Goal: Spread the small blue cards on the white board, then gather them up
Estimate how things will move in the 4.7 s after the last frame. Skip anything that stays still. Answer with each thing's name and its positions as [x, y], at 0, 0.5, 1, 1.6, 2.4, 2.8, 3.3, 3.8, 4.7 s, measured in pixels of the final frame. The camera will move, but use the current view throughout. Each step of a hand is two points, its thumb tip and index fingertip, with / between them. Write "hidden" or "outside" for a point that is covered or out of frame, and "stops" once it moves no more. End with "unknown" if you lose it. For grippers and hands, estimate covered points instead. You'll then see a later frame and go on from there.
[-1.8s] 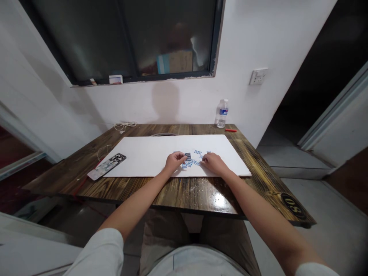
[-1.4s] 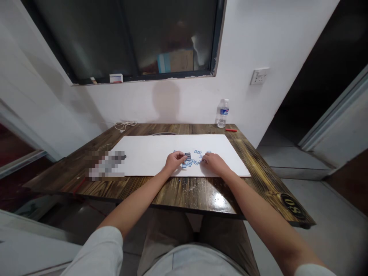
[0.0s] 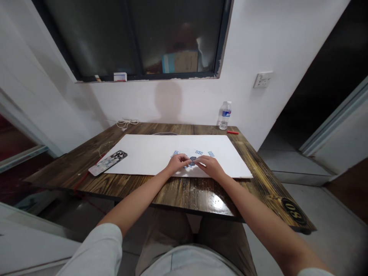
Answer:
small blue card: [190, 164] [190, 164] [190, 164] [190, 164] [192, 166] [192, 167] [192, 171] [194, 166] [198, 166]
right hand: [196, 162]/[193, 163] [196, 164]/[195, 159] [198, 165]/[196, 164] [201, 164]/[196, 162] [195, 169]/[190, 166] [194, 169]/[191, 167] [193, 181]/[190, 173] [193, 166]/[191, 167] [203, 155]/[198, 149]

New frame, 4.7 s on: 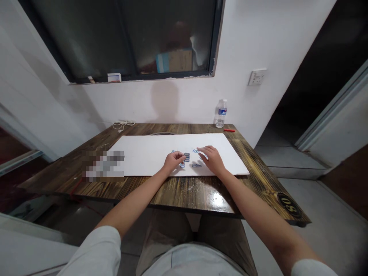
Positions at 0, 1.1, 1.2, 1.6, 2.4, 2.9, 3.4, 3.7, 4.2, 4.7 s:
small blue card: hidden [205, 152] [201, 153] [191, 159] hidden hidden hidden hidden hidden hidden
right hand: [199, 154]/[195, 149] [205, 153]/[204, 153] [203, 154]/[200, 154] [193, 162]/[190, 162] [202, 151]/[199, 149] [203, 159]/[203, 159] [205, 159]/[201, 158] [205, 159]/[201, 158] [204, 159]/[202, 158] [205, 158]/[200, 155]

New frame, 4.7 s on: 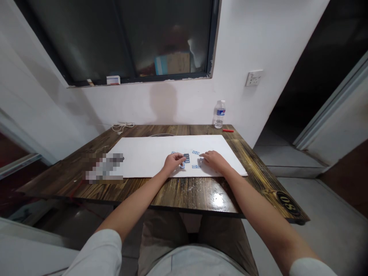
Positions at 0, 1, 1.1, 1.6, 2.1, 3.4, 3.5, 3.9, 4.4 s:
small blue card: [202, 157] [199, 155] [194, 158] [189, 160] hidden hidden hidden hidden hidden
right hand: [204, 159]/[199, 156] [201, 156]/[196, 157] [197, 158]/[190, 158] [194, 163]/[185, 160] [200, 163]/[199, 156] [195, 161]/[194, 163] [194, 160]/[195, 163] [191, 162]/[196, 164] [197, 170]/[197, 166]

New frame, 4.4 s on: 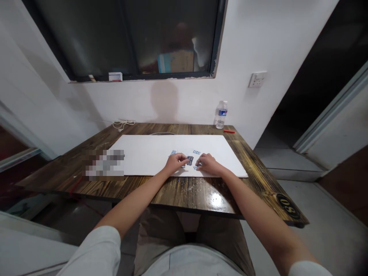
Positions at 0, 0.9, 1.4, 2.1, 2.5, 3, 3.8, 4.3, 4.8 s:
stack of small blue cards: [190, 160] [190, 160] [191, 161] [199, 154] [198, 155] [192, 162] [194, 159] [197, 155] [194, 160]
small blue card: hidden hidden hidden [183, 163] [182, 161] [183, 160] [190, 159] hidden hidden
left hand: [189, 160]/[187, 161] [189, 160]/[186, 161] [190, 162]/[187, 162] [188, 168]/[189, 161] [184, 166]/[185, 167] [186, 159]/[187, 161] [192, 165]/[193, 162] [184, 162]/[185, 158] [181, 157]/[184, 155]
right hand: [197, 169]/[197, 165] [196, 165]/[196, 163] [193, 161]/[196, 162] [198, 153]/[202, 157] [197, 154]/[201, 158] [190, 164]/[196, 165] [194, 159]/[197, 162] [197, 154]/[199, 158] [192, 159]/[197, 163]

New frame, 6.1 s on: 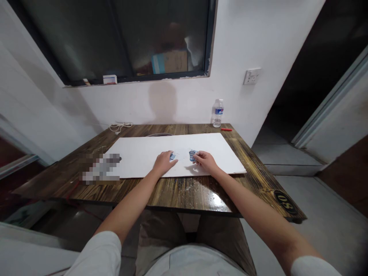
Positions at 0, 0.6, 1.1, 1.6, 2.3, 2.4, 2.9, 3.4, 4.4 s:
small blue card: [172, 155] [173, 156] [176, 156] [187, 161] hidden hidden hidden hidden hidden
small blue card: [169, 156] [169, 156] [169, 156] [169, 156] [168, 156] [169, 156] [169, 155] [187, 160] hidden
left hand: [177, 160]/[174, 152] [173, 159]/[173, 161] [175, 155]/[175, 158] [189, 165]/[187, 167] [171, 157]/[169, 156] [172, 158]/[169, 157] [169, 154]/[169, 157] [189, 163]/[187, 164] [169, 159]/[166, 157]

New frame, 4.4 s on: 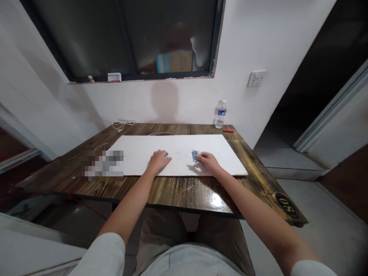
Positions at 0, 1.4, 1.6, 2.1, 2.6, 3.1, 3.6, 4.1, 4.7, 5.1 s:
stack of small blue cards: [195, 156] [190, 159] [191, 159] [189, 160] [181, 152] [179, 151] [180, 152] [183, 156] [187, 156] [183, 153]
small blue card: [167, 156] [188, 160] [190, 160] hidden hidden hidden hidden hidden hidden hidden
small blue card: [196, 152] [196, 152] [196, 152] [196, 152] [195, 152] [196, 161] [200, 171] [198, 161] [190, 157] hidden
left hand: [170, 158]/[167, 155] [190, 164]/[187, 165] [191, 165]/[189, 162] [189, 162]/[189, 159] [182, 154]/[181, 151] [180, 153]/[179, 151] [180, 154]/[179, 153] [184, 156]/[180, 158] [187, 157]/[184, 160] [184, 154]/[180, 156]
right hand: [195, 155]/[198, 160] [191, 160]/[195, 165] [192, 159]/[195, 163] [190, 161]/[191, 164] [197, 162]/[196, 154] [196, 167]/[192, 159] [204, 178]/[197, 170] [194, 162]/[197, 165] [192, 160]/[188, 159] [191, 161]/[185, 156]

